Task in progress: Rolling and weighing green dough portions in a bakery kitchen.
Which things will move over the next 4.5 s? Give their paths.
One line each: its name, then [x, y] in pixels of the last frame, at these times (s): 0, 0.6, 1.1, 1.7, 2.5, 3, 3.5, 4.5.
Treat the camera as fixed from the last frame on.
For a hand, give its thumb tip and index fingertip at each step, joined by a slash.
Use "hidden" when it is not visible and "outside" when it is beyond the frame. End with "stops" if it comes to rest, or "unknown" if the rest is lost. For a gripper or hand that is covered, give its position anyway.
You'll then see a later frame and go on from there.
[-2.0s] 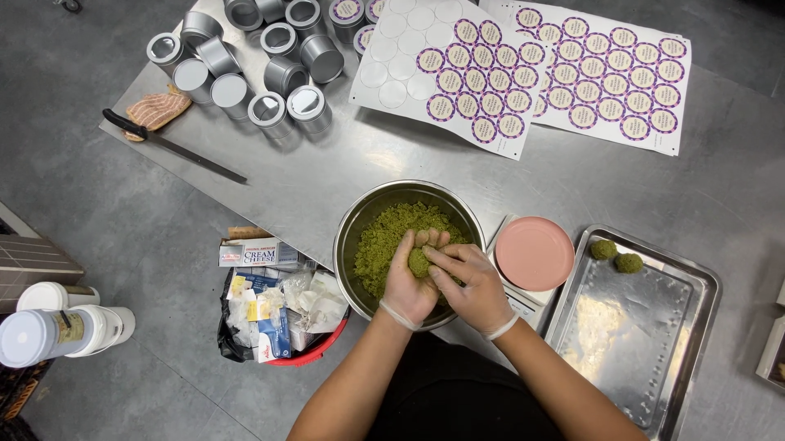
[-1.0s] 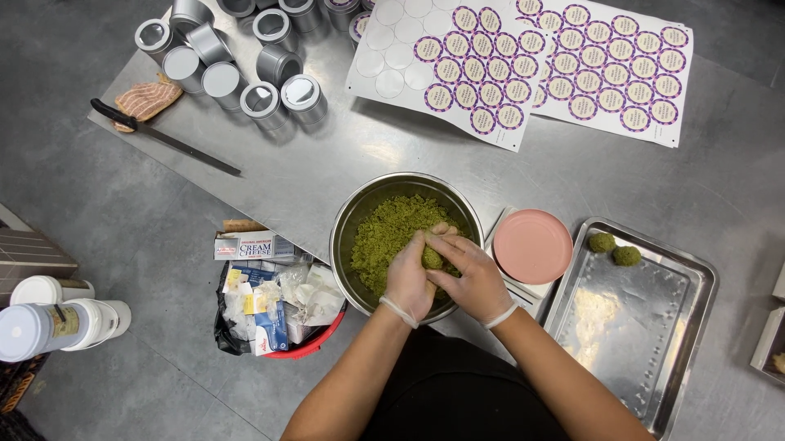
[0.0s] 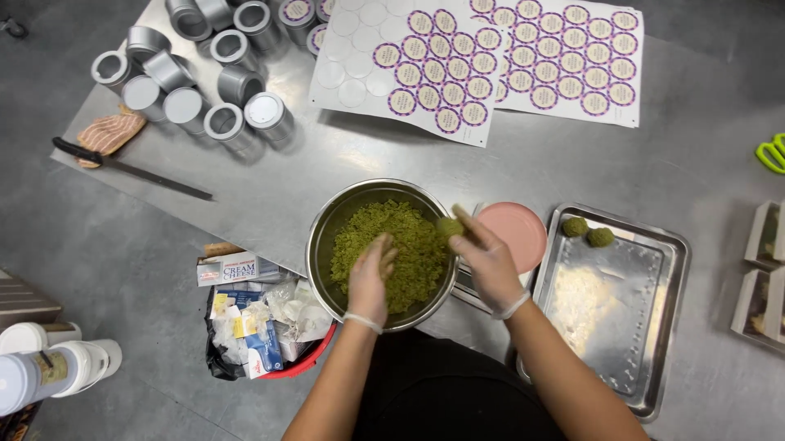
green dough ball: [449, 229] [633, 185] [639, 89] [591, 116] hidden [261, 207] [315, 241] [288, 252]
left hand: [378, 238]/[384, 233] [373, 244]/[359, 186] [631, 160]/outside [415, 256]/[372, 195] [391, 254]/[388, 236] [380, 257]/[385, 232] [387, 260]/[393, 244] [418, 287]/[397, 234]
right hand: [450, 240]/[454, 208] [523, 248]/[540, 208] [561, 255]/[564, 242] [507, 249]/[525, 219] [464, 260]/[473, 226] [418, 276]/[421, 236] [407, 279]/[408, 237] [411, 244]/[389, 237]

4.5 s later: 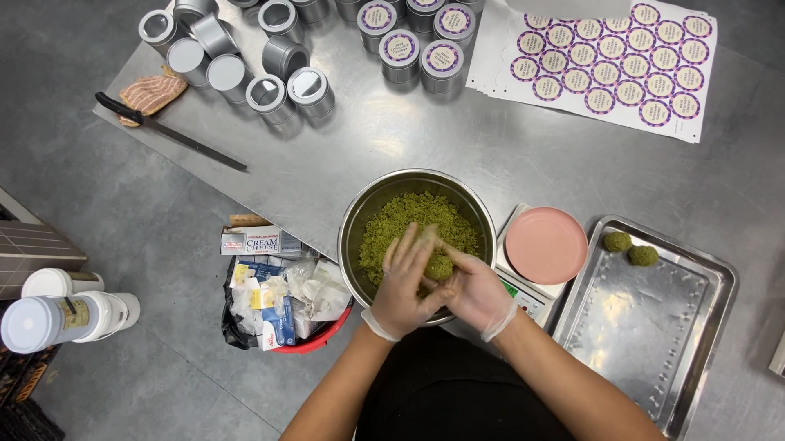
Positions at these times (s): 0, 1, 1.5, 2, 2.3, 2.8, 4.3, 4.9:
green dough ball: [439, 267] [402, 224] [382, 241] [378, 212] [328, 177] [83, 46] [172, 33] [237, 63]
left hand: [457, 291]/[441, 234] [396, 226]/[415, 232] [403, 227]/[425, 234] [370, 229]/[395, 229] [377, 224]/[398, 225] [394, 206]/[421, 209] [410, 199]/[435, 210] [410, 199]/[431, 208]
right hand: [450, 245]/[427, 235] [439, 260]/[441, 234] [428, 259]/[432, 240] [410, 254]/[409, 229] [397, 255]/[397, 236] [407, 251]/[406, 227] [405, 251]/[411, 219] [421, 234]/[425, 220]

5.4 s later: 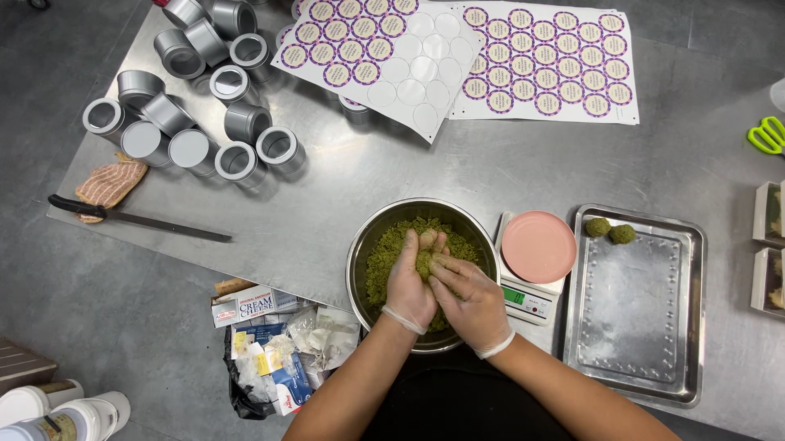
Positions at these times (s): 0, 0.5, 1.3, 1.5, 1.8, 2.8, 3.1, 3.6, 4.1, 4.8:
green dough ball: [426, 262] [434, 272] [438, 281] [442, 284] [439, 278] [439, 280] [442, 272] [443, 269] [445, 271] [451, 275]
left hand: [406, 234]/[427, 240] [418, 241]/[444, 246] [428, 246]/[448, 257] [434, 246]/[458, 251] [432, 249]/[448, 245] [429, 246]/[457, 248] [423, 246]/[454, 241] [422, 241]/[442, 245] [431, 245]/[451, 248] [431, 238]/[469, 245]
right hand: [434, 281]/[434, 263] [443, 272]/[441, 263] [460, 292]/[452, 278] [457, 294]/[451, 265] [440, 298]/[436, 270] [438, 303]/[434, 263] [440, 289]/[442, 260] [451, 285]/[454, 266] [450, 288]/[454, 265] [455, 305]/[467, 246]

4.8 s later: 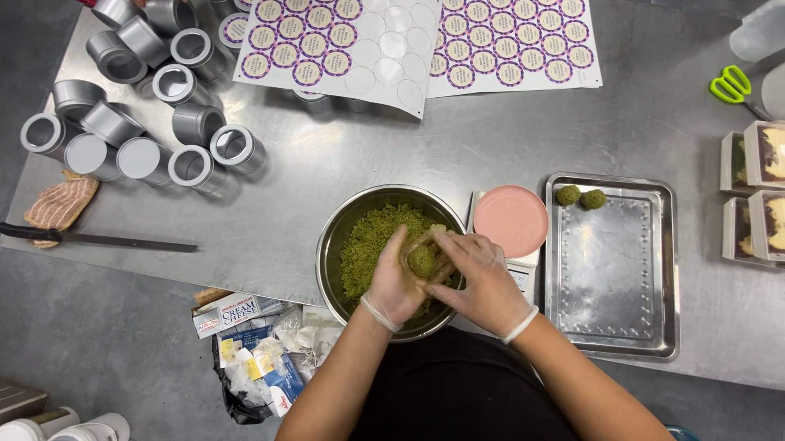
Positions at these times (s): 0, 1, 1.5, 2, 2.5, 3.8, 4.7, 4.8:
green dough ball: [423, 261] [516, 218] [522, 212] [522, 212] [517, 213] [619, 208] stops
left hand: [399, 225]/[439, 229] [437, 261]/[401, 208] [442, 254]/[402, 199] [438, 253]/[393, 199] [439, 253]/[383, 199] [412, 301]/[367, 235] [357, 285]/[360, 253] [355, 283]/[356, 249]
right hand: [429, 291]/[436, 229] [507, 232]/[528, 195] [537, 242]/[555, 211] [542, 229]/[556, 217] [508, 225]/[526, 188] [427, 293]/[426, 220] [393, 308]/[371, 245] [392, 319]/[365, 255]

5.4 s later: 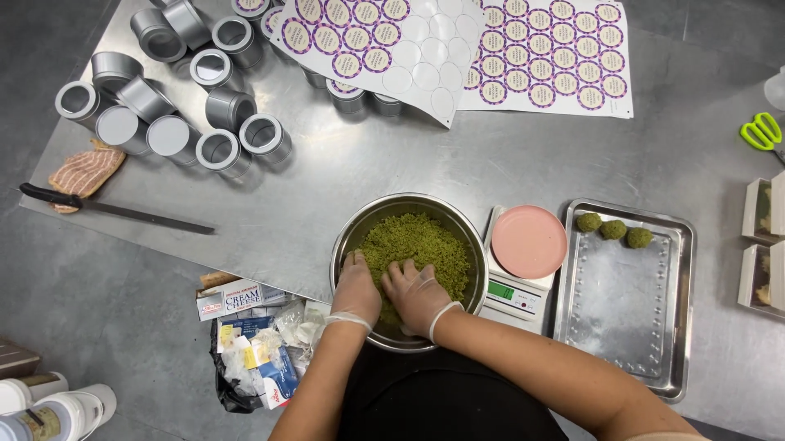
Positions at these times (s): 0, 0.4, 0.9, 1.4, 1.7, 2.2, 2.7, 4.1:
crumbly green dough portion: hidden hidden [429, 254] [400, 260] [403, 266] [397, 256] [400, 257] [379, 255]
left hand: [363, 285]/[355, 252] [387, 305]/[358, 249] [411, 315]/[366, 249] [384, 239]/[404, 234] [385, 244]/[399, 235] [382, 235]/[398, 230] [388, 236]/[399, 229] [371, 237]/[379, 226]
right hand: [406, 330]/[389, 272] [416, 297]/[409, 283] [432, 263]/[418, 239] [418, 273]/[406, 235] [401, 282]/[400, 245] [408, 274]/[413, 242] [423, 268]/[414, 247] [431, 319]/[428, 315]

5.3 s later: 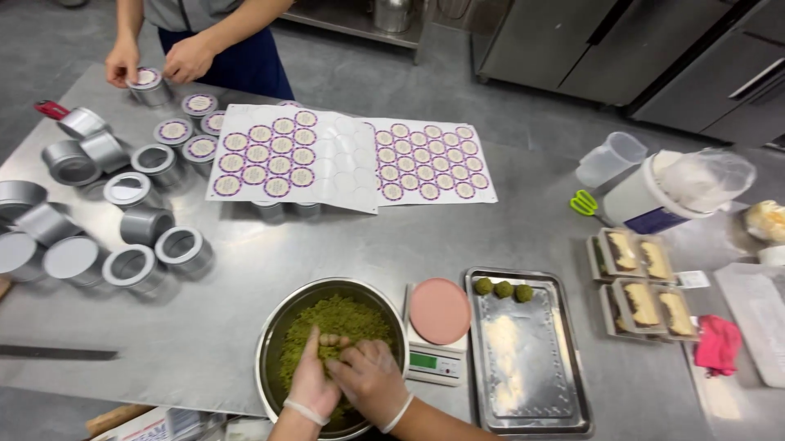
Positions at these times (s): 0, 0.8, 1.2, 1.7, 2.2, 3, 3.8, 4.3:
left hand: [312, 329]/[324, 344] [320, 333]/[332, 348] [319, 336]/[343, 335] [301, 329]/[336, 334] [319, 337]/[340, 338] [309, 330]/[331, 341] [308, 337]/[332, 336] [332, 351]/[317, 346]
right hand: [336, 375]/[329, 364] [341, 382]/[339, 373] [336, 385]/[329, 350] [331, 381]/[325, 345] [326, 385]/[319, 359] [331, 380]/[326, 353] [329, 382]/[319, 350] [330, 373]/[318, 345]

